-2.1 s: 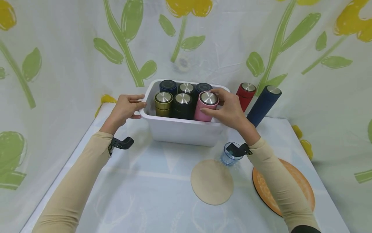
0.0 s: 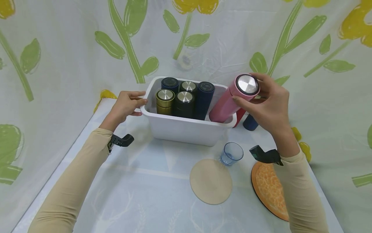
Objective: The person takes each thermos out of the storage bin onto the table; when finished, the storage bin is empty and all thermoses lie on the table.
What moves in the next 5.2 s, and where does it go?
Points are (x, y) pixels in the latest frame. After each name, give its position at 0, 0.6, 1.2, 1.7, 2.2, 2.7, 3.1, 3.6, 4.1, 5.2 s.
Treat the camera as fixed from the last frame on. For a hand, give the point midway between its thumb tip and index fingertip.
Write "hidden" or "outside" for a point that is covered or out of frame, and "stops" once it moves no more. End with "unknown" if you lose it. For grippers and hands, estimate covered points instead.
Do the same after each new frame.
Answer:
pink thermos: (232, 100) (248, 95) (266, 95) (278, 99) (287, 104) (290, 108) (293, 110) (296, 114) (294, 114) (286, 115)
right hand: (241, 87) (266, 82) (288, 86) (303, 90) (313, 95) (311, 97) (312, 99) (314, 102) (310, 101) (299, 102)

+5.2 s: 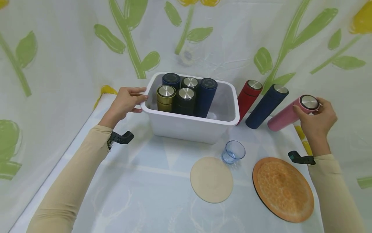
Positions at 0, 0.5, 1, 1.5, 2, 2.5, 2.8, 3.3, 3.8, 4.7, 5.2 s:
right hand: (305, 101) (299, 103) (300, 97) (299, 96) (302, 96) (310, 95) (314, 94) (309, 93) (299, 94) (278, 94) (261, 93)

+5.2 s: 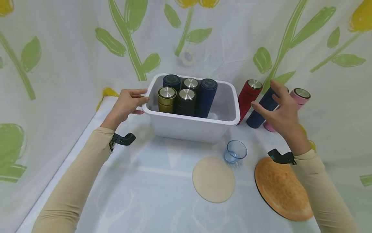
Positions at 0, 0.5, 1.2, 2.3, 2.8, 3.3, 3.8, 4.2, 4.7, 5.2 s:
right hand: (261, 92) (250, 92) (239, 91) (225, 86) (219, 86) (213, 87) (207, 88) (205, 87) (206, 89) (210, 89)

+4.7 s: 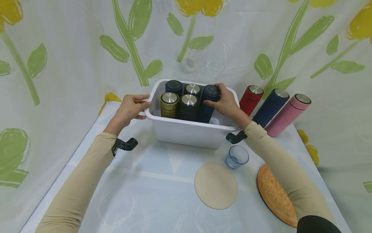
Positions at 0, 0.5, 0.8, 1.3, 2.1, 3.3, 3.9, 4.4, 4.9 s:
navy thermos with dark lid: (208, 104) (211, 103) (215, 102) (224, 98) (234, 94) (256, 98) (275, 104) (284, 108) (292, 112)
right hand: (208, 94) (212, 94) (219, 91) (230, 87) (243, 85) (274, 95) (296, 103) unknown

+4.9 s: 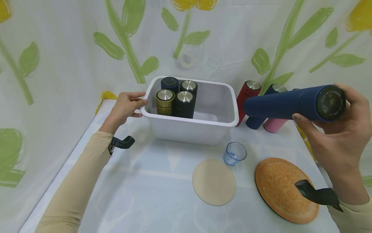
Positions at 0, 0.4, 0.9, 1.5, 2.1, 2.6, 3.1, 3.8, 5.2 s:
navy thermos with dark lid: (288, 107) (295, 110) (307, 116) (312, 120) (316, 122) (316, 122) (317, 120) (312, 117) (304, 115)

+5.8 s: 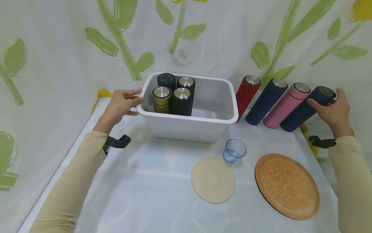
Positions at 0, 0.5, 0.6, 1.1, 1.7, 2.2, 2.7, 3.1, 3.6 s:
right hand: (328, 94) (338, 89) (339, 89) (340, 92) (334, 97) (325, 96) (314, 96) (305, 97) (290, 98)

